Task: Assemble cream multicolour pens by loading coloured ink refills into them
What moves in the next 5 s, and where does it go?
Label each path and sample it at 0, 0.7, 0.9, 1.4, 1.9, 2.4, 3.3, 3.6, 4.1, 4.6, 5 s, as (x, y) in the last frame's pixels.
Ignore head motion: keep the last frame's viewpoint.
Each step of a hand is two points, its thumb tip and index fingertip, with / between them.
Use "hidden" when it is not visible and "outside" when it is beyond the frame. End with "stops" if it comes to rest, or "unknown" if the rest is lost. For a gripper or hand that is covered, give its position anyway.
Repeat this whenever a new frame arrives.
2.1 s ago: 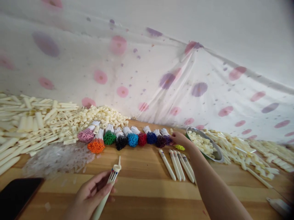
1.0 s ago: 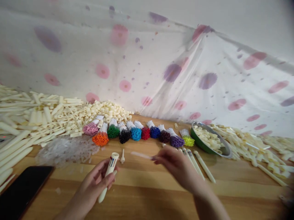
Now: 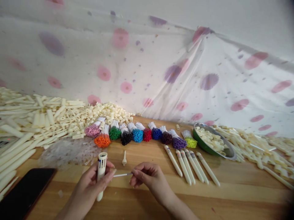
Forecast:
cream multicolour pen barrel: (101, 175) (109, 178) (112, 177) (118, 180) (118, 179) (120, 183) (121, 193) (123, 192) (120, 188) (121, 187) (123, 187)
purple-tipped ink refill: (123, 175) (131, 185) (128, 183) (129, 184) (128, 176) (129, 180) hidden hidden hidden hidden hidden
left hand: (115, 170)/(112, 169) (107, 175)/(117, 171) (110, 175)/(120, 171) (117, 179)/(125, 174) (119, 181)/(127, 171) (124, 185)/(131, 176) (124, 199)/(133, 185) (128, 195)/(135, 183) (126, 190)/(130, 185) (127, 189)/(124, 193) (129, 188)/(126, 192)
right hand: (133, 171)/(133, 177) (149, 191)/(143, 196) (145, 190)/(138, 199) (139, 191)/(136, 203) (129, 174)/(134, 177) (132, 176)/(130, 182) (136, 192)/(125, 198) (138, 190)/(131, 192) (138, 188)/(131, 186) (134, 184)/(132, 184) (137, 184)/(135, 182)

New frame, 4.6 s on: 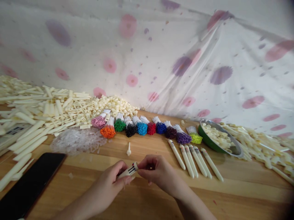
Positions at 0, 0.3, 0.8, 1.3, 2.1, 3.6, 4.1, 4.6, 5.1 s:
cream multicolour pen barrel: (126, 173) (128, 173) (124, 168) (122, 164) (121, 165) (121, 165) (120, 164) (121, 165) (124, 166)
yellow-tipped ink refill: hidden hidden hidden hidden hidden (146, 166) (136, 178) (131, 172) (131, 163)
left hand: (132, 175)/(129, 179) (134, 175)/(131, 178) (132, 167)/(129, 173) (129, 165)/(127, 169) (127, 166)/(126, 169) (116, 164)/(124, 159) (116, 162)/(125, 158) (117, 163)/(126, 160) (126, 169)/(131, 163)
right hand: (139, 172)/(137, 171) (142, 172)/(139, 170) (168, 141)/(166, 142) unknown

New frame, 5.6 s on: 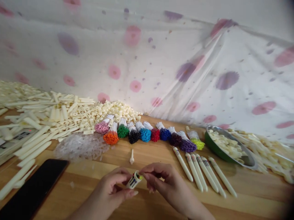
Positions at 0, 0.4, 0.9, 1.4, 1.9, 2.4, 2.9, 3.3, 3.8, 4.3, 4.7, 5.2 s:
cream multicolour pen barrel: (131, 183) (130, 199) (131, 211) (131, 214) (131, 216) (135, 200) (135, 197) (135, 194) (133, 189) (129, 196) (127, 201) (124, 201)
yellow-tipped ink refill: (139, 175) (143, 185) hidden hidden hidden hidden hidden hidden hidden hidden hidden hidden
left hand: (137, 188)/(139, 187) (139, 201)/(139, 204) (142, 204)/(146, 213) (139, 208)/(145, 219) (140, 214)/outside (138, 205)/(146, 206) (138, 201)/(143, 206) (138, 197)/(142, 203) (135, 192)/(143, 182) (136, 193)/(140, 183) (138, 193)/(140, 183) (136, 189)/(138, 179)
right hand: (143, 174)/(137, 179) (145, 183)/(141, 184) (148, 197)/(144, 197) (151, 202)/(143, 201) (150, 202)/(143, 210) (150, 198)/(142, 200) (150, 196)/(143, 199) (153, 200)/(143, 196) (151, 193)/(144, 191) (149, 195)/(145, 189) (150, 194)/(148, 188) (145, 184)/(145, 181)

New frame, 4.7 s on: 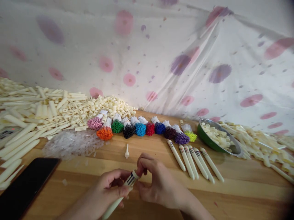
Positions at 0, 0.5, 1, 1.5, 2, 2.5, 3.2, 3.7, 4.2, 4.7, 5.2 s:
cream multicolour pen barrel: (121, 194) (118, 194) (126, 183) (124, 180) (122, 187) (125, 195) (124, 198) (126, 192) (128, 193) (130, 184) (130, 183)
left hand: (131, 186)/(134, 177) (130, 182)/(132, 173) (129, 186)/(133, 177) (128, 184)/(129, 176) (129, 187)/(133, 175) (134, 196)/(136, 188) (136, 191)/(139, 190) (134, 187)/(140, 181) (136, 189)/(144, 187) (133, 184)/(141, 178) (133, 185)/(141, 179)
right hand: (144, 186)/(141, 180) (139, 177)/(139, 174) (141, 181)/(138, 178) (138, 194)/(127, 186) (137, 183)/(131, 184) (146, 188)/(144, 191) (142, 195)/(143, 189) (144, 182)/(141, 185) (142, 190)/(143, 187) (143, 179)/(141, 181) (143, 180)/(141, 181)

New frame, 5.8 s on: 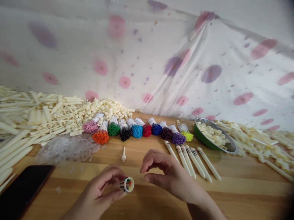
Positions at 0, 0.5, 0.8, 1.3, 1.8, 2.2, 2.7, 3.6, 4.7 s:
cream multicolour pen barrel: (124, 185) (120, 182) (119, 184) (119, 183) (101, 171) (98, 176) (102, 178) (105, 182) (106, 185)
cream pen top cap with stem: (124, 155) (124, 155) (124, 155) (124, 155) (124, 155) (128, 167) (111, 189) (110, 186) (116, 178)
left hand: (126, 189)/(127, 183) (119, 185)/(123, 176) (121, 186)/(125, 179) (117, 186)/(123, 176) (99, 171)/(101, 165) (95, 176)/(99, 172) (96, 178)/(102, 173) (99, 184)/(107, 177) (106, 189)/(115, 177)
right hand: (141, 179)/(142, 177) (133, 194)/(124, 191) (132, 192)/(125, 192) (130, 194)/(125, 191) (122, 165)/(121, 155) (130, 173)/(131, 169) (117, 208)/(112, 191) (108, 196)/(110, 187) (122, 176)/(120, 176)

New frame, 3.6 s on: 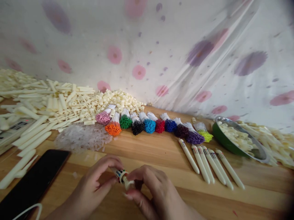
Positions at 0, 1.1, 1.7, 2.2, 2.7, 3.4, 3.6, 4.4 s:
cream multicolour pen barrel: (119, 174) (120, 178) (123, 180) (123, 180) (124, 179) (123, 182) (124, 183) (126, 178)
cream pen top cap with stem: (128, 183) (133, 174) (138, 174) (138, 172) (139, 172) (137, 174) (138, 177) (138, 172)
left hand: (112, 175)/(121, 170) (120, 183)/(130, 172) (121, 182)/(133, 174) (128, 184)/(140, 172) (128, 180)/(138, 173) (128, 184)/(140, 174) (129, 184)/(141, 175) (128, 182)/(138, 176)
right hand: (125, 192)/(127, 183) (138, 172)/(136, 172) (139, 168)/(144, 176) (138, 165)/(144, 175) (141, 168)/(140, 171) (141, 170)/(139, 176) (139, 171)/(142, 181) (138, 163)/(141, 179)

